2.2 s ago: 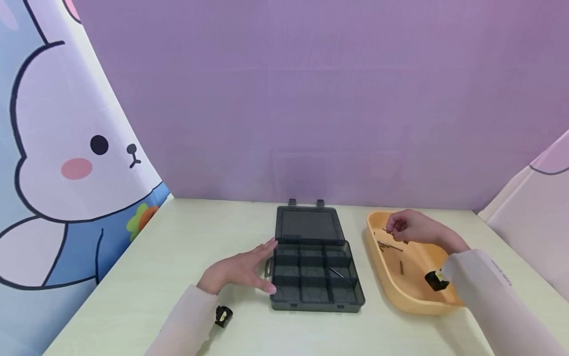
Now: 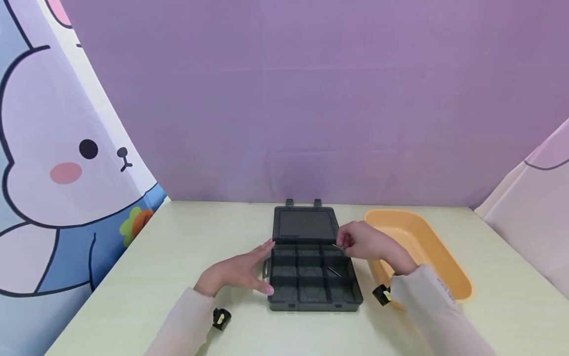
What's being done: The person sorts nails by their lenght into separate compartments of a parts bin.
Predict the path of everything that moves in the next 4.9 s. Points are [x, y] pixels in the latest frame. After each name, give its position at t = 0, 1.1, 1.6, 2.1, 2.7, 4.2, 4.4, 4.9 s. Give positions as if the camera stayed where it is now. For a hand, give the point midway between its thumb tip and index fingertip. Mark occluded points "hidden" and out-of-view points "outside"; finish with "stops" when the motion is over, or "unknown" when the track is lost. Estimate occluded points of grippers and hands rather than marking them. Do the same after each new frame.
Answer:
long silver nail: [339, 247] [332, 258] [332, 274] stops
right hand: [342, 250] [335, 262] [334, 261] [336, 262] [342, 262] [380, 241] [384, 242] [391, 239]

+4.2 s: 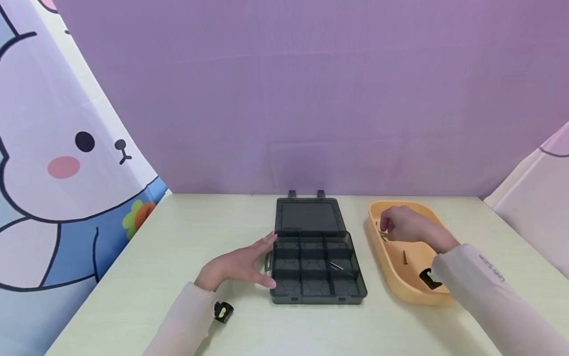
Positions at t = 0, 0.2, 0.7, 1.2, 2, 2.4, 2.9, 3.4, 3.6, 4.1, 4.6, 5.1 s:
long silver nail: hidden hidden hidden hidden hidden hidden [391, 234] [394, 229] [392, 221] [386, 220] [376, 221] [366, 228]
right hand: [385, 235] [390, 235] [396, 232] [392, 231] [393, 236] [394, 239] [394, 239] [394, 233] [395, 228] [391, 224] [383, 226] [372, 233]

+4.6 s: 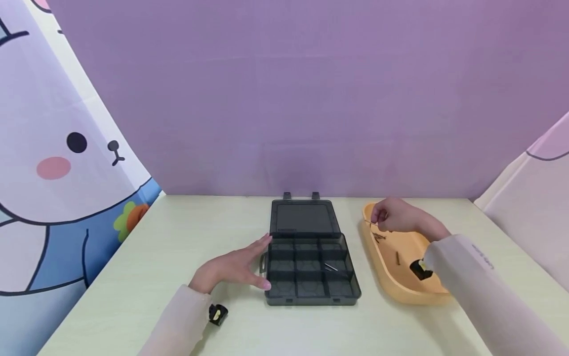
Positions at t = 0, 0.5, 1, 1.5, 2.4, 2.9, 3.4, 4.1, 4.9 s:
long silver nail: [370, 222] [359, 229] [349, 238] [337, 247] [331, 255] [332, 256] [336, 265] stops
right hand: [376, 227] [365, 234] [353, 241] [340, 250] [334, 258] [335, 258] [335, 257] [337, 252] [362, 237]

